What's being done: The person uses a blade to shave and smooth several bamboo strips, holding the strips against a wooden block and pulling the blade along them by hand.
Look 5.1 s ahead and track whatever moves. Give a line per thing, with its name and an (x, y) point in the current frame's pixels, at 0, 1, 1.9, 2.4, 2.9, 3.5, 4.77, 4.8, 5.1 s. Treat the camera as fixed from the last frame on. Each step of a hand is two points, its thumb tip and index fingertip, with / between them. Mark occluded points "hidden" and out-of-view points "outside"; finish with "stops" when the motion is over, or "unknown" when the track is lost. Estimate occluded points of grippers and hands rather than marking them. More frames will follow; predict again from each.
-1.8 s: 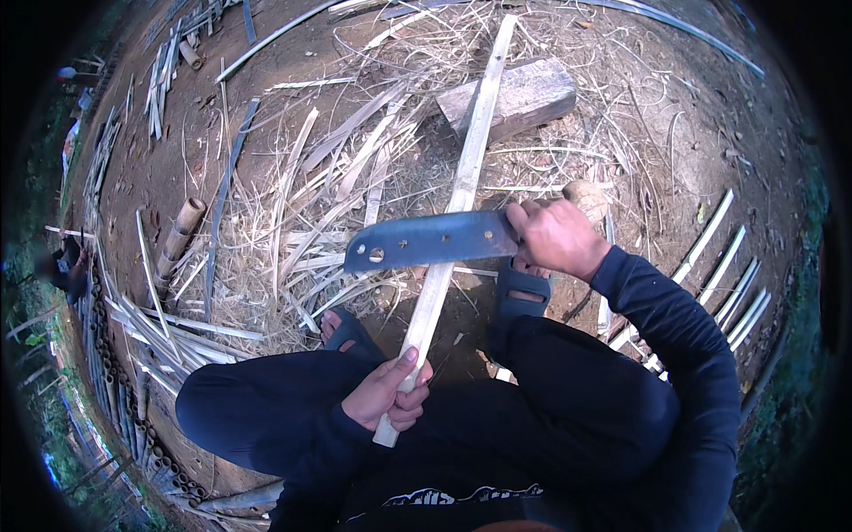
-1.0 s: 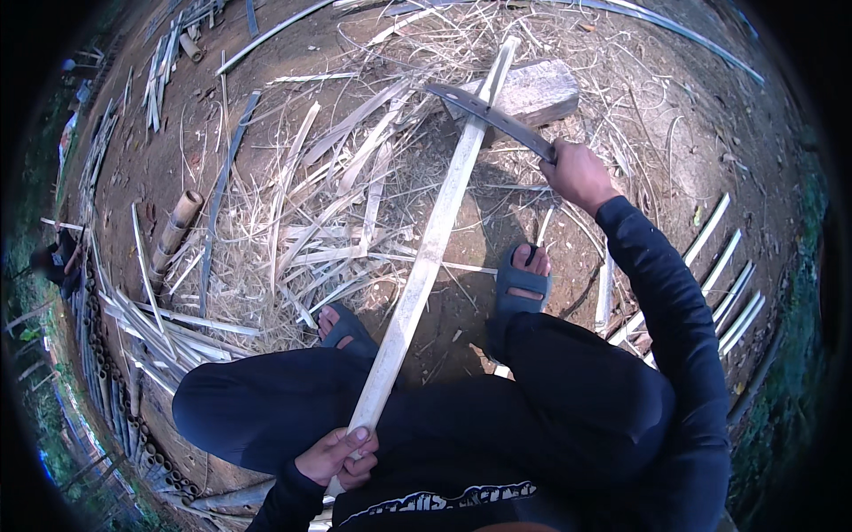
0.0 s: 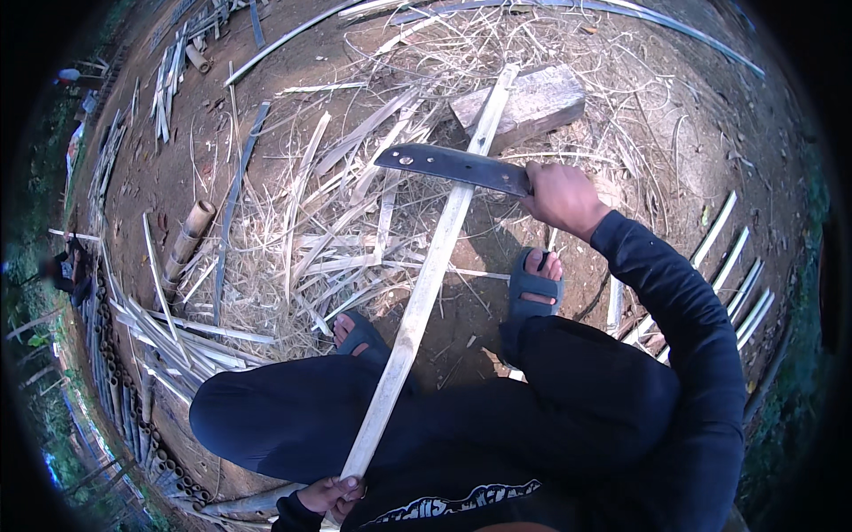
machete with holes in the blade: (466, 168) (512, 104) (547, 94) (544, 98) (575, 192) (552, 218) (568, 212) stops
bamboo strip with dark skin and pale inner face: (438, 255) (447, 258) (455, 261) (455, 261) (487, 208) (336, 112) outside outside hidden
left hand: (352, 477)/(348, 496) (348, 482)/(340, 499) (348, 477)/(341, 493) (342, 480)/(350, 488) (393, 397)/(393, 428) (298, 342)/(314, 377) (405, 91)/(473, 187) (413, 92)/(482, 188) (471, 105)/(528, 162)
right hand: (535, 182)/(547, 170) (552, 144)/(564, 147) (581, 138)/(594, 147) (582, 152)/(595, 155) (587, 241)/(599, 246) (574, 262)/(590, 263) outside unknown

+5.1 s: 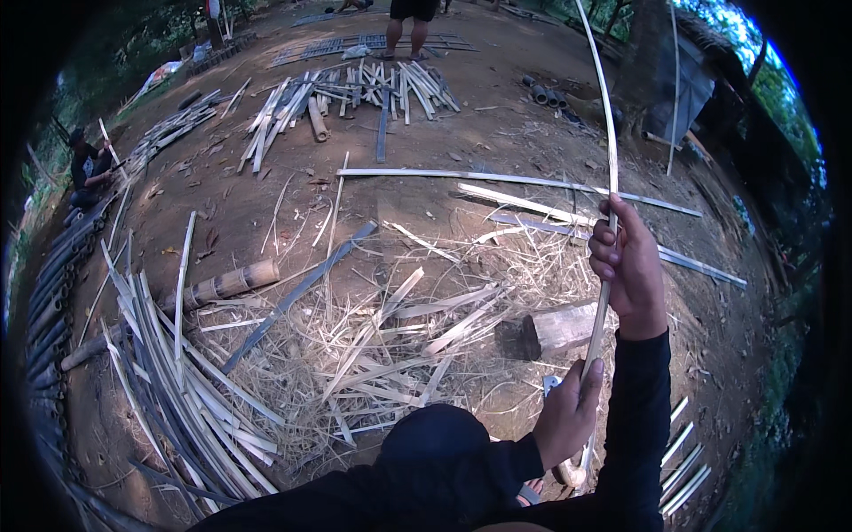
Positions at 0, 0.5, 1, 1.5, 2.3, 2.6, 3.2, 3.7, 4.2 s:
bamboo strip with dark skin and pale inner face: (614, 186) (732, 229) (683, 250) (523, 321) (478, 333) (465, 343) (466, 336) (474, 329) (455, 328)
left hand: (599, 365)/(596, 385) (601, 366)/(596, 344) (537, 324)/(551, 329) (465, 277)/(459, 274) (410, 235)/(435, 244) (396, 253)/(414, 313) (354, 296)/(433, 306) (394, 326)/(470, 300) (413, 388)/(482, 339)
right hand: (620, 198)/(606, 211) (720, 255)/(683, 258) (670, 305)/(657, 307) (555, 396)/(560, 393) (539, 406)/(545, 398) (531, 403)/(540, 383) (537, 391)/(543, 369) (534, 380)/(541, 360) (539, 395)/(547, 380)

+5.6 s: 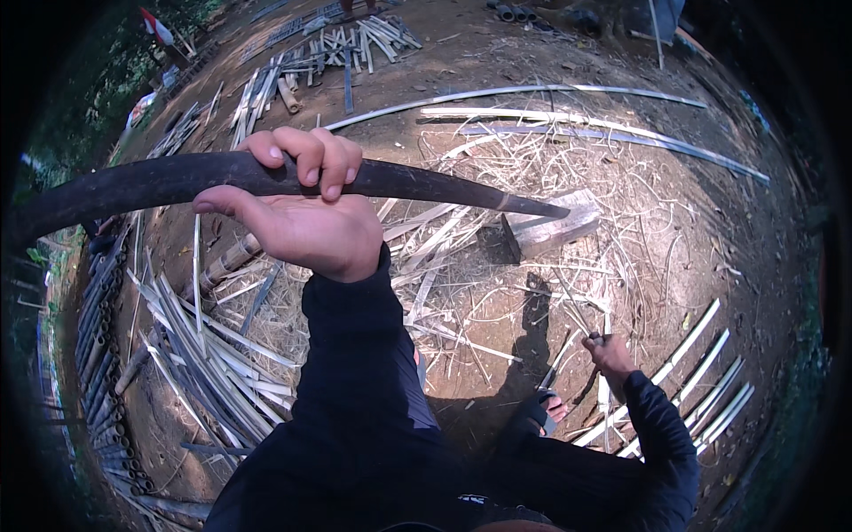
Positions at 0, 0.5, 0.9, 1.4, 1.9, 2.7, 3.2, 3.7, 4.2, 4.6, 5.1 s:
machete with holes in the blade: (578, 314) (523, 204) (507, 201) (553, 205) (511, 206) (515, 204) (428, 233) (519, 205) (570, 221) (575, 234) (557, 265)
bamboo strip with dark skin and pale inner face: (386, 180) (401, 181) (415, 194) (434, 199) (412, 205) (401, 197) (429, 197) (426, 195) (437, 190) (412, 164) (315, 194)
left hand: (177, 211)/(268, 154) (169, 204)/(253, 164) (161, 211)/(246, 189) (155, 206)/(241, 187) (141, 205)/(224, 186) (170, 181)/(233, 163) (155, 199)/(237, 170) (166, 186)/(247, 161) (174, 179)/(243, 159) (199, 175)/(257, 150) (166, 216)/(201, 185)
right hand: (584, 340)/(593, 351) (556, 301)/(568, 290) (525, 295)/(545, 288) (555, 278)/(567, 286) (552, 272)/(563, 277) (534, 269)/(548, 269) (490, 310)/(510, 281) (540, 275)/(550, 279) (563, 266)/(569, 277) (575, 270)/(580, 283) (549, 304)/(559, 310)

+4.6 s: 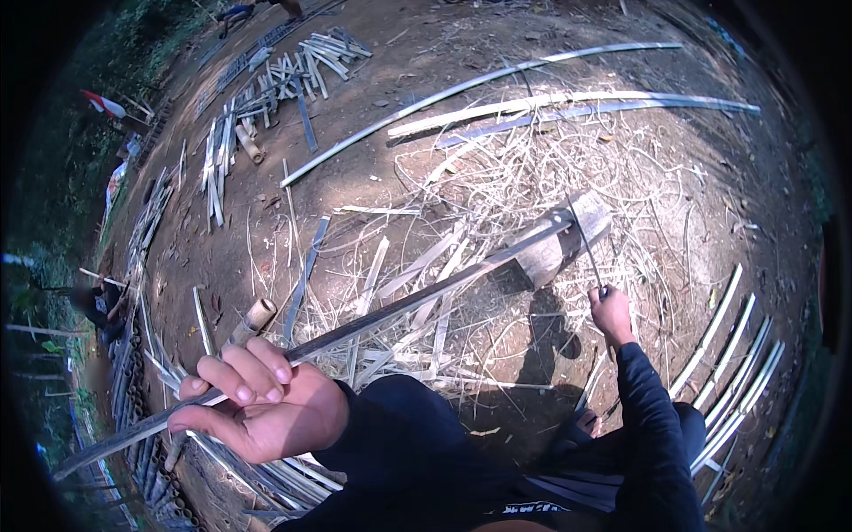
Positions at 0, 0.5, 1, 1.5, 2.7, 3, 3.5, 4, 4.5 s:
machete with holes in the blade: (587, 249) (573, 281) (574, 311) (574, 332) (574, 332) (574, 314) (565, 313) (608, 311) (358, 477)
bamboo strip with dark skin and pale inner face: (386, 314) (292, 384) (267, 413) (343, 275) (380, 525) (314, 341) (263, 414) (315, 459) (412, 463)
left hand: (175, 425)/(210, 387) (166, 431)/(180, 409) (149, 420)/(169, 400) (221, 275)/(239, 252) unknown
right hand: (593, 288)/(600, 298) (571, 324)/(582, 326) (575, 312)/(585, 309) (486, 361)/(492, 378) (524, 303)/(511, 317) (560, 353)/(570, 354) (549, 364)/(572, 353) (567, 364)/(570, 365) (497, 502)/(539, 468)

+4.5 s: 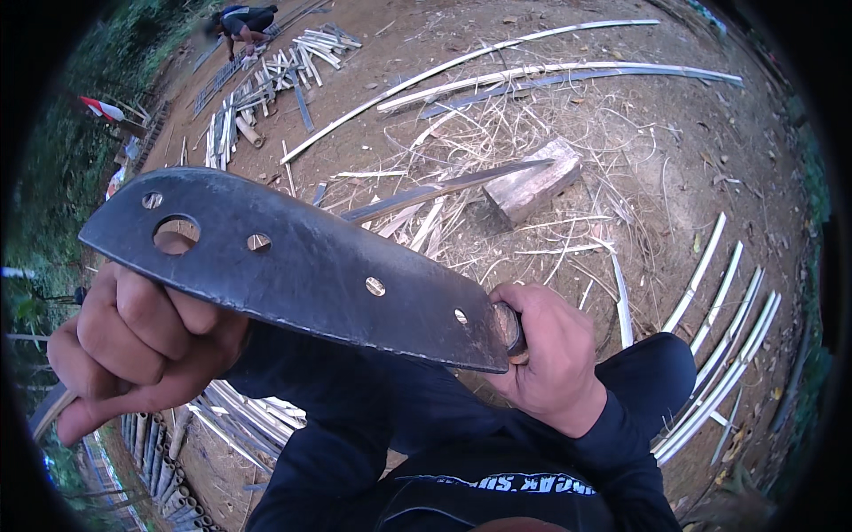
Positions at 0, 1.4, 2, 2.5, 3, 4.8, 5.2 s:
machete with holes in the blade: (326, 279) (483, 179) (563, 175) (547, 161) (556, 161) (546, 168) (545, 153)
bamboo strip with dark skin and pale inner face: (366, 213) (361, 221) (380, 214) (357, 210) (353, 209) stops
left hand: (79, 449)/(124, 389) (63, 450)/(124, 401) (62, 416)/(122, 370) (58, 368)/(112, 334) (65, 341)/(113, 310) (98, 259)/(129, 265) (102, 254)/(123, 263)
right hand: (466, 339)/(502, 292) (536, 254)/(551, 254) (567, 220)/(576, 228) (561, 202)/(570, 211) (567, 198)/(577, 208) (553, 192)/(564, 201) (553, 181)/(565, 189)

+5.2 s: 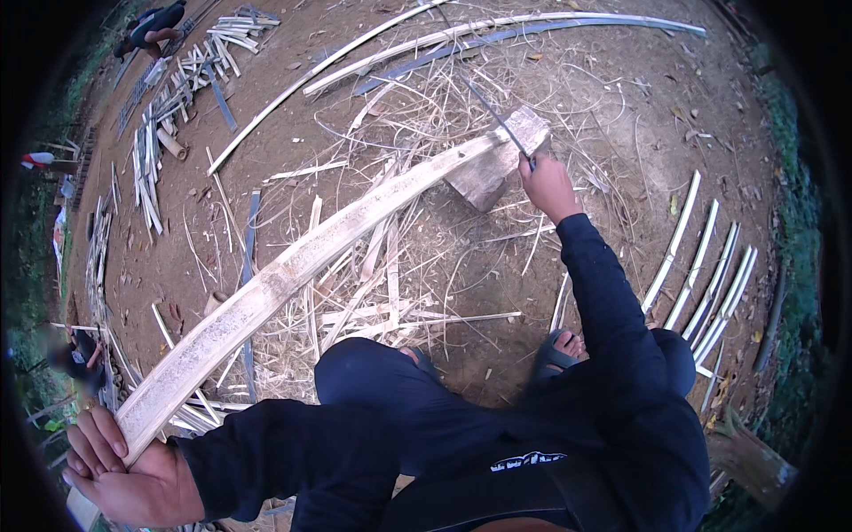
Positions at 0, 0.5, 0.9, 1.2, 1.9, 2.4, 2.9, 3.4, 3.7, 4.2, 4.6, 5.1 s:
machete with holes in the blade: (505, 128) (504, 133) (490, 128) (507, 141) (500, 126) (506, 143) (511, 144) (511, 143) (525, 147) (505, 215) (518, 226) (511, 225)
bamboo strip with dark skin and pale inner face: (286, 273) (289, 276) (277, 277) (292, 271) (284, 270) (285, 269) (283, 263) (279, 243) (269, 229) (355, 253) (404, 262) (426, 246)
left hand: (65, 453)/(88, 460) (69, 450)/(95, 474) (70, 442)/(98, 468) (69, 446)/(96, 471) (72, 450)/(98, 480) (68, 454)/(94, 479) (67, 444)/(89, 464) (67, 389)/(86, 402) (80, 359)/(96, 369) (220, 413)/(229, 404) (318, 404)/(338, 398) (385, 376)/(366, 375)
right hand: (517, 160)/(531, 166) (518, 155)/(531, 166) (509, 159)/(525, 169) (517, 164)/(531, 173) (510, 165)/(523, 171) (516, 165)/(528, 174) (519, 167)/(531, 174) (526, 175)/(539, 182) (556, 178)/(571, 184) (536, 263)/(547, 262) (544, 270)/(554, 267) (536, 270)/(548, 263)

